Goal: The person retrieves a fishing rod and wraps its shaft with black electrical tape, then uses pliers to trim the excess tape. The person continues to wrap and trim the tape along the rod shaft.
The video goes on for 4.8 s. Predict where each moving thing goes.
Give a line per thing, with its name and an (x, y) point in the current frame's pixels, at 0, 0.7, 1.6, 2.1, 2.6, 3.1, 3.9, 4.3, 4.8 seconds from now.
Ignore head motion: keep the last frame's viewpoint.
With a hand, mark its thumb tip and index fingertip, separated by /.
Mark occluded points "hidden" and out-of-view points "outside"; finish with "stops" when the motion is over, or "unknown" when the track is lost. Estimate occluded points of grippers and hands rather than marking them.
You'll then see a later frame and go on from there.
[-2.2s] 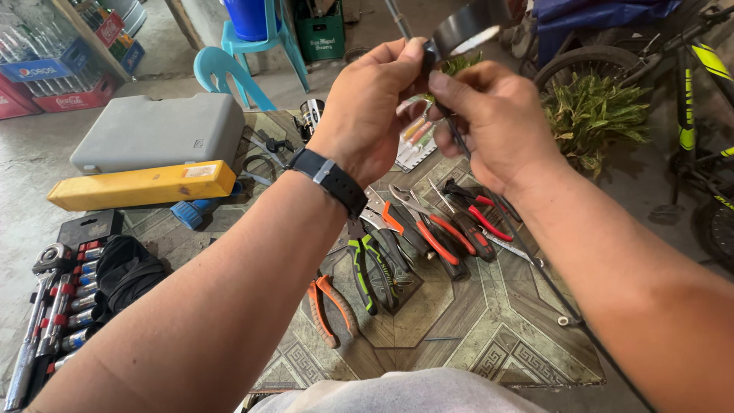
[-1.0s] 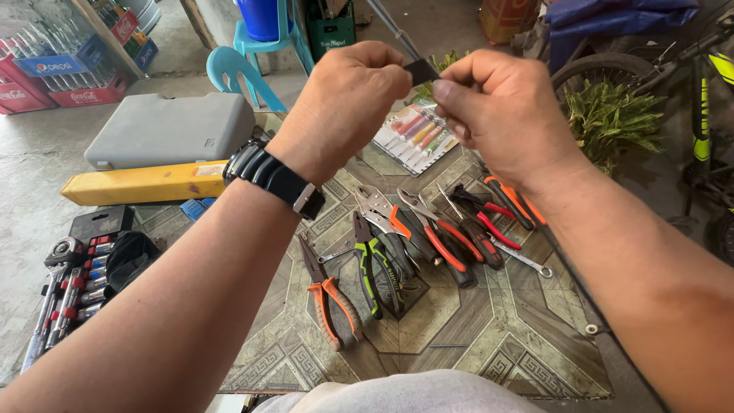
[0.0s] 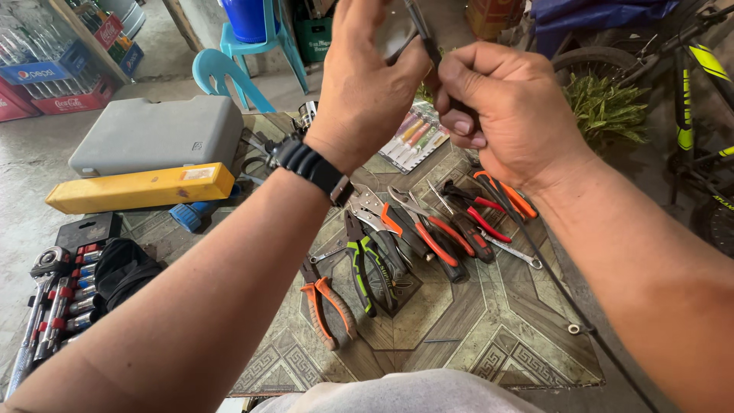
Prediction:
black fishing rod: (516, 220) (541, 235) (548, 234) (550, 228) (540, 213) (531, 226) (540, 215) (539, 215) (545, 212)
roll of black electrical tape: (396, 41) (466, 20) hidden hidden (362, 38) (375, 21) (464, 41) (404, 35) (384, 31)
left hand: (418, 39)/outside (419, 17)/(435, 33) (444, 39)/(428, 71) (408, 49)/(404, 64) (406, 34)/(400, 51) (407, 29)/(405, 11) outside/(414, 5) (457, 28)/(431, 45) (407, 65)/(412, 55)
right hand: (448, 62)/(439, 78) (453, 58)/(445, 72) (438, 70)/(432, 83) (434, 70)/(433, 79) (453, 52)/(444, 79) (448, 52)/(442, 82) (458, 67)/(438, 63) (441, 54)/(437, 73) (436, 54)/(436, 73)

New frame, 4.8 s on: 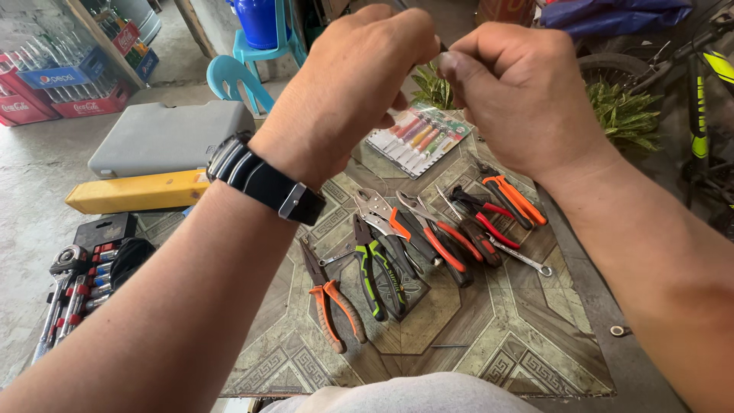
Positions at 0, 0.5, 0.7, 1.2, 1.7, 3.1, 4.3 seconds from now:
roll of black electrical tape: (395, 34) (375, 30) (366, 28) (395, 11) (471, 27) hidden (465, 2)
left hand: (416, 67)/(421, 57) (394, 30)/(389, 51) (405, 21)/(396, 10) outside/(414, 4) (433, 14)/(442, 13) (409, 11)/(405, 24) outside/(437, 11)
right hand: (444, 57)/(444, 75) (450, 58)/(444, 78) (456, 52)/(443, 79) (463, 31)/(452, 62) (452, 48)/(452, 74) (448, 41)/(447, 62) (464, 36)/(467, 67)

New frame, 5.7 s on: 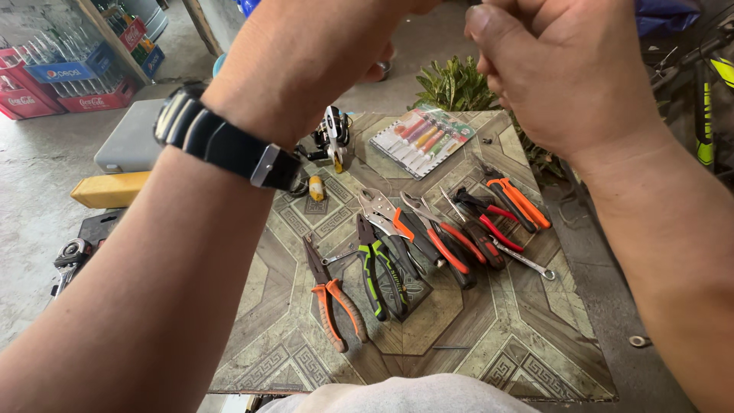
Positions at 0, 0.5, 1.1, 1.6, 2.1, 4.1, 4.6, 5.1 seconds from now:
black fishing rod: (579, 195) (572, 197) (555, 194) (557, 200) (564, 196) (531, 221) (516, 295) (491, 245)
right hand: (471, 16)/(476, 47) (464, 22)/(460, 45) outside/(477, 34) outside/(460, 46) (471, 12)/(457, 43) (482, 112)/(488, 88) (452, 94)/(462, 103) (428, 17)/(419, 25)

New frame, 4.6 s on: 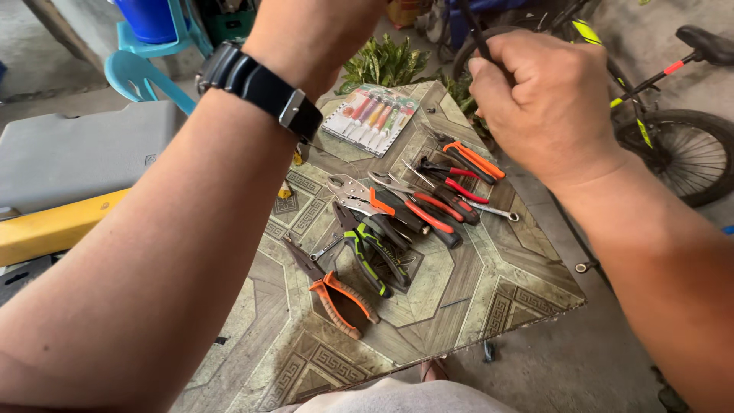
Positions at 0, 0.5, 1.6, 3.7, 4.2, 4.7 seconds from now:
black fishing rod: (562, 212) (529, 181) (536, 159) (574, 156) (553, 155) (567, 148)
right hand: (477, 60)/(484, 67) outside/(444, 0) outside/(436, 11) outside outside outside

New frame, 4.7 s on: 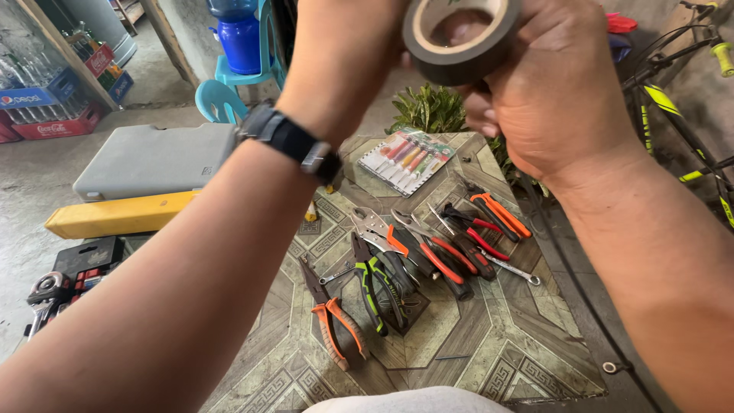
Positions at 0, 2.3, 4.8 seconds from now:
black fishing rod: (539, 212) (568, 210) (489, 168)
roll of black electrical tape: (461, 34) (449, 31) (361, 64)
left hand: outside/(437, 0) outside (380, 31)/(371, 38)
right hand: (459, 26)/(440, 39) outside/(486, 25) (496, 229)/(519, 216)

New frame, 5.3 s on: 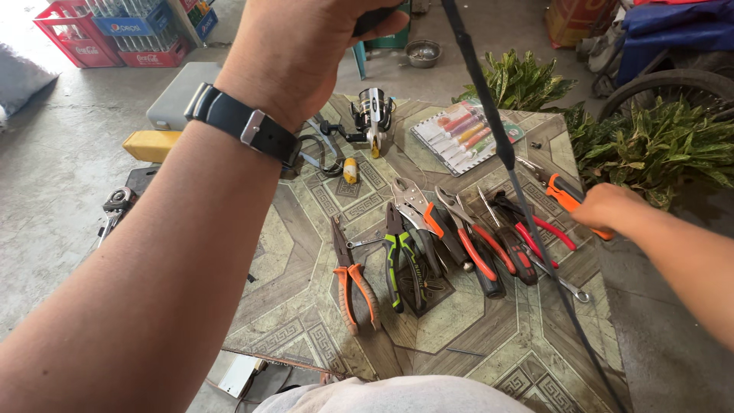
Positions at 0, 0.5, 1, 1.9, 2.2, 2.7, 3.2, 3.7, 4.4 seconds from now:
black fishing rod: (510, 170) (512, 173) (508, 171) (504, 171) (506, 170) (507, 170) (509, 169) (508, 176) (464, 178)
roll of black electrical tape: (374, 21) (375, 29) (373, 25) (367, 20) (370, 19) (369, 19) (374, 21) (370, 25) (350, 63)
orange and black cutting pliers: (564, 193) (571, 203) (619, 79) (607, 121) (578, 124) (560, 110) (537, 175) (638, 72) (544, 85)
left hand: outside (405, 7)/(403, 17) outside outside outside outside outside outside/(393, 8) (374, 31)/(379, 23)
right hand: (581, 216)/(596, 216) (574, 222)/(604, 225) (598, 143)/(561, 126) (546, 180)/(558, 196) (550, 171)/(530, 167) (561, 147)/(540, 108) (535, 191)/(529, 184) (644, 76)/(635, 64) (611, 59)/(484, 101)

